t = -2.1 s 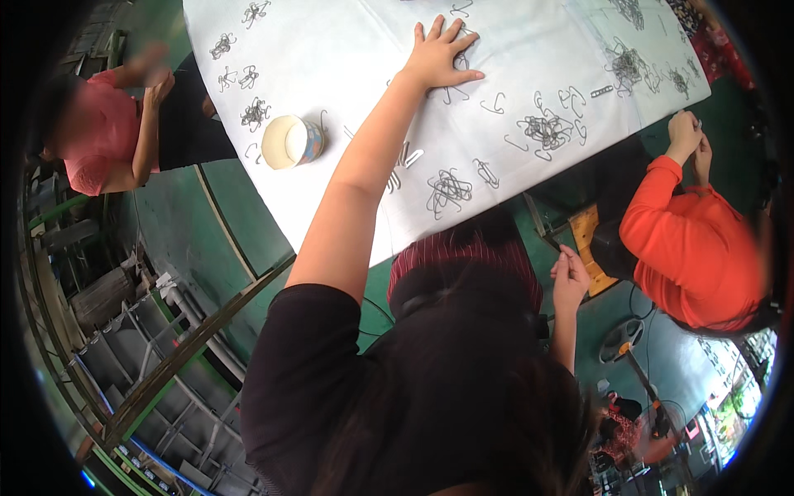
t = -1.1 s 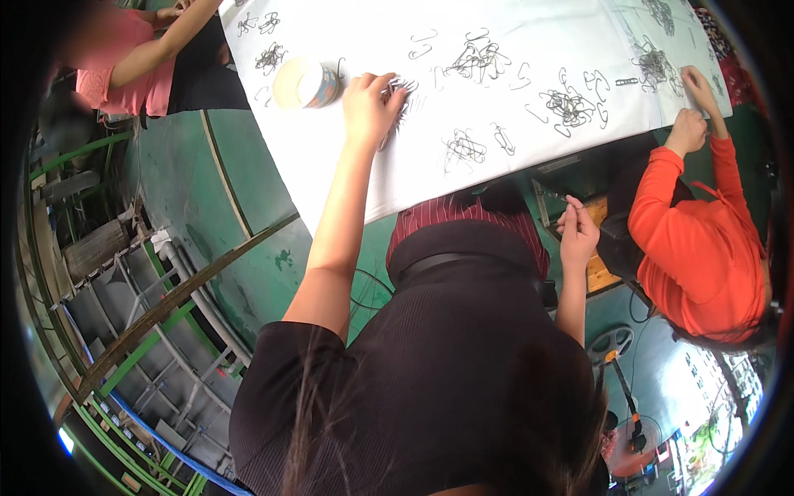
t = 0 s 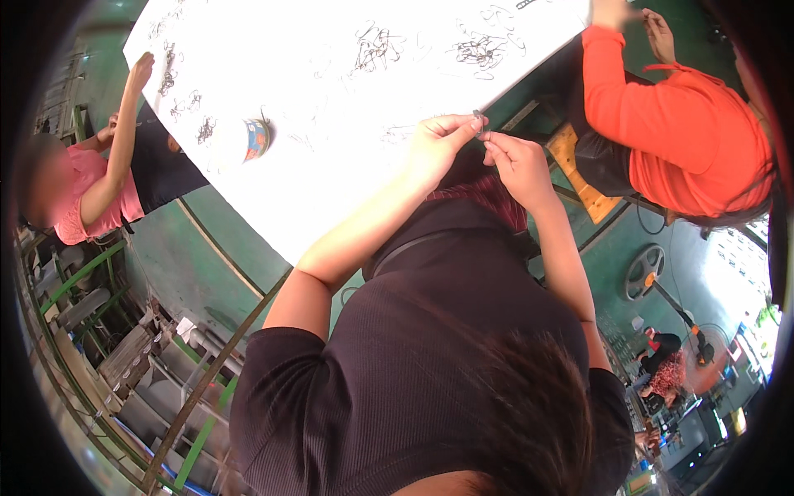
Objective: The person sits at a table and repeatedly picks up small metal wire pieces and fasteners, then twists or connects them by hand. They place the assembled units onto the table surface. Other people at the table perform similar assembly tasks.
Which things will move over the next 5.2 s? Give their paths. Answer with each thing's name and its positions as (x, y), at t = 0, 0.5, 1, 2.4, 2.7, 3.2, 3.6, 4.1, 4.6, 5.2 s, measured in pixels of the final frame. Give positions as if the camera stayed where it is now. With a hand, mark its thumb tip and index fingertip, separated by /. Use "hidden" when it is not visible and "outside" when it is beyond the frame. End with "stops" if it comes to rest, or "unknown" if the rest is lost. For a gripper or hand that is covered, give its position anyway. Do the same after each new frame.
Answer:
chain of linked metal hooks and clips: (481, 135) (480, 133) (461, 154) (483, 155) (474, 149) (478, 151) (480, 154) (465, 155) (465, 152) (459, 150)
bent wire hook: hidden hidden hidden (442, 68) (450, 75) (481, 136) (495, 147) (499, 157) (482, 146) (469, 142)
flat silver metal clip: hidden hidden hidden hidden hidden hidden hidden (352, 121) (390, 122) (458, 129)
left hand: (475, 122)/(481, 123) (478, 133)/(485, 129) (458, 160)/(461, 153) (474, 162)/(478, 157) (469, 157)/(472, 153) (469, 157)/(470, 151) (477, 167)/(482, 144) (362, 122)/(354, 116) (355, 111)/(352, 116) (452, 127)/(450, 126)
right hand: (491, 145)/(483, 137) (485, 144)/(480, 132) (428, 45)/(431, 38) (448, 72)/(452, 70) (462, 68)/(463, 74) (484, 140)/(487, 146) (490, 154)/(496, 152) (500, 159)/(506, 156) (483, 156)/(486, 154) (472, 154)/(472, 149)

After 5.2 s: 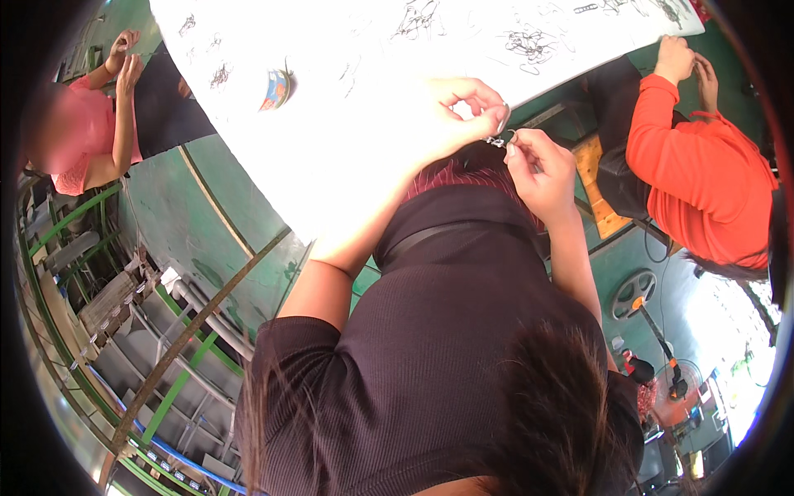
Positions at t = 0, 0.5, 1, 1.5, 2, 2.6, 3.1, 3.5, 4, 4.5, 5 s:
chain of linked metal hooks and clips: (499, 140) (506, 143) (489, 132) (490, 139) (474, 127) (473, 140) (488, 151) (488, 144) (490, 130) (480, 130) (473, 113)
bent wire hook: hidden hidden hidden hidden (488, 131) (498, 144) (508, 156) (503, 144) hidden hidden hidden
flat silver metal clip: hidden hidden hidden hidden hidden (374, 85) (391, 72) (408, 60) (489, 122) hidden hidden
left hand: (498, 115)/(494, 113) (506, 130)/(504, 125) (486, 137)/(486, 126) (486, 147)/(487, 139) (472, 134)/(469, 125) (399, 77)/(384, 66) (364, 77)/(359, 73) (403, 56)/(397, 46) (484, 132)/(483, 109) (479, 141)/(477, 115) (472, 123)/(461, 94)
right hand: (511, 147)/(513, 142) (510, 152)/(512, 147) (500, 116)/(499, 104) (446, 67)/(456, 65) (497, 109)/(502, 115) (505, 144)/(513, 147) (518, 159)/(525, 162) (510, 150)/(517, 151) (493, 141)/(499, 143) (437, 25)/(444, 16) (488, 47)/(485, 50)

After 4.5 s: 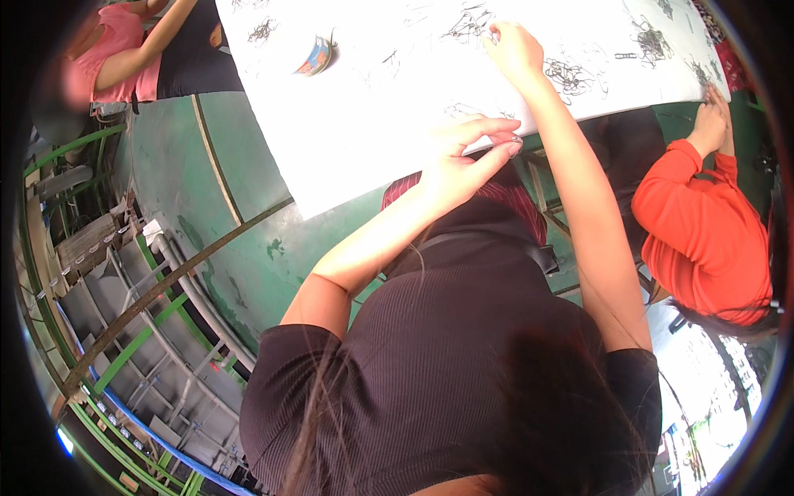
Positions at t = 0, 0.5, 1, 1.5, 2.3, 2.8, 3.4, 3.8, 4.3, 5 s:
chain of linked metal hooks and clips: (516, 139) (513, 122) (523, 134) (520, 150) (535, 149) (529, 158) (536, 172) (535, 166) (533, 165) (528, 136)
bent wire hook: hidden hidden (535, 126) (553, 155) (542, 148) hidden hidden hidden hidden hidden
flat silver metal clip: hidden hidden hidden hidden (526, 126) (543, 166) hidden hidden hidden hidden
bent wire hook: hidden hidden hidden hidden hidden hidden hidden (482, 37) (501, 35) (540, 128)
left hand: (513, 149)/(517, 125) (510, 131)/(506, 102) (516, 142)/(521, 118) (395, 86)/(378, 67) (527, 124)/(520, 123) (540, 175)/(533, 164) (531, 178)/(524, 168) (529, 172)/(522, 164) (529, 172)/(521, 163) (525, 145)/(520, 139)
right hand: (486, 37)/(494, 30) (535, 68)/(531, 70) (538, 127)/(539, 137) (546, 164)/(556, 164) (541, 157)/(547, 157) (547, 130)/(548, 118) (464, 26)/(470, 24) (485, 36)/(485, 37) (499, 34)/(501, 33) (543, 142)/(550, 146)

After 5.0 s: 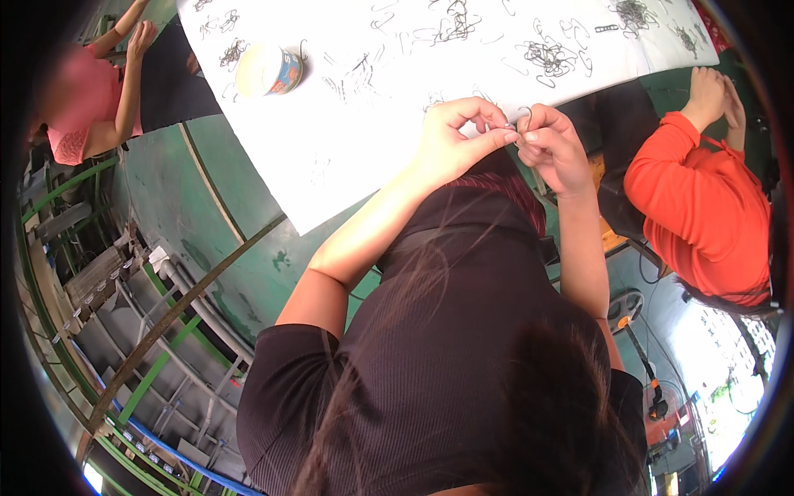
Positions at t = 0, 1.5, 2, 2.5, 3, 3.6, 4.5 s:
chain of linked metal hooks and clips: (512, 128) (505, 136) (498, 138) (498, 142) (499, 137) (505, 132) (507, 134)
bent wire hook: (524, 118) (519, 133) (506, 137) (506, 135) hidden hidden hidden
flat silver metal clip: hidden (367, 43) (420, 67) (502, 109) (504, 102) (490, 127) (490, 134)
left hand: (510, 138)/(504, 132) (365, 45)/(361, 48) (408, 55)/(413, 52) (501, 109)/(490, 96) (502, 112)/(487, 88) (492, 138)/(480, 122) (493, 141)/(479, 133)
right hand: (528, 132)/(537, 136) (521, 141)/(528, 144) (508, 148)/(514, 148) (508, 147)/(512, 150) (502, 145)/(507, 129) (458, 7)/(459, 4) (527, 93)/(528, 106)

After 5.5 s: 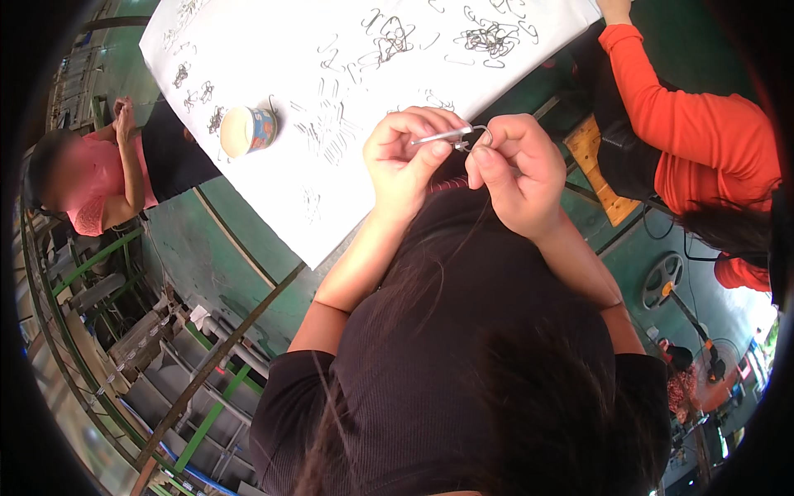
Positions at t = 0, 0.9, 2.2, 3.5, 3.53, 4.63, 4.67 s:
chain of linked metal hooks and clips: (463, 145) (444, 151) (423, 160) (414, 147) (413, 145) (451, 152) (451, 153)
bent wire hook: (480, 131) (456, 144) hidden hidden hidden hidden hidden
left hand: (447, 146)/(428, 137) (428, 138)/(446, 141) (406, 153)/(436, 160) (407, 145)/(423, 144) (408, 144)/(424, 143) (445, 156)/(453, 150) (445, 156)/(453, 150)
right hand: (474, 148)/(483, 144) (455, 148)/(461, 143) (440, 169)/(439, 162) (396, 55)/(403, 66) (406, 67)/(411, 77) (453, 135)/(457, 135) (454, 134)/(458, 134)

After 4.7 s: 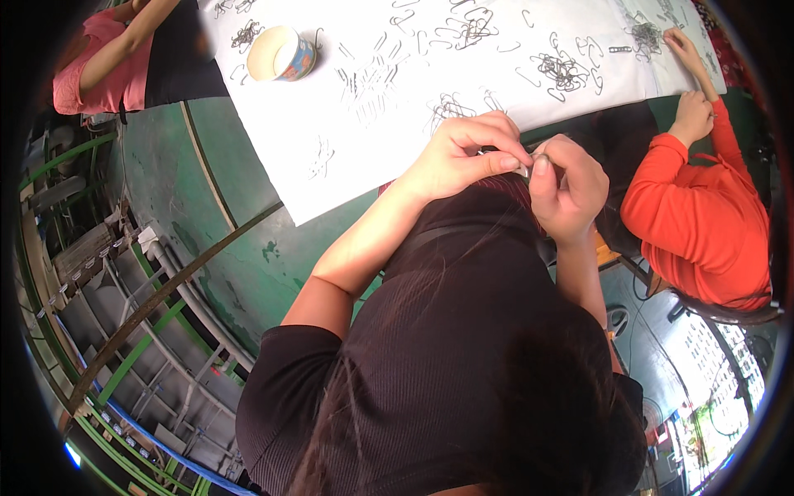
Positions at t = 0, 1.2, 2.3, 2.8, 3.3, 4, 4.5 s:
chain of linked metal hooks and clips: (524, 169) (499, 171) (512, 152) (522, 148) (517, 172) (523, 184) (539, 186)
flat silver metal clip: hidden hidden (489, 106) (519, 146) hidden hidden hidden
left hand: (517, 169)/(522, 166) (452, 89)/(451, 64) (486, 113)/(489, 103) (513, 155)/(516, 142) (514, 174)/(515, 167) (512, 183)/(518, 178) (527, 181)/(532, 178)
right hand: (535, 154)/(541, 156) (530, 182)/(535, 184) (531, 156)/(535, 154) (515, 156)/(522, 160) (491, 77)/(488, 73) (468, 55)/(467, 61) (554, 168)/(554, 172)

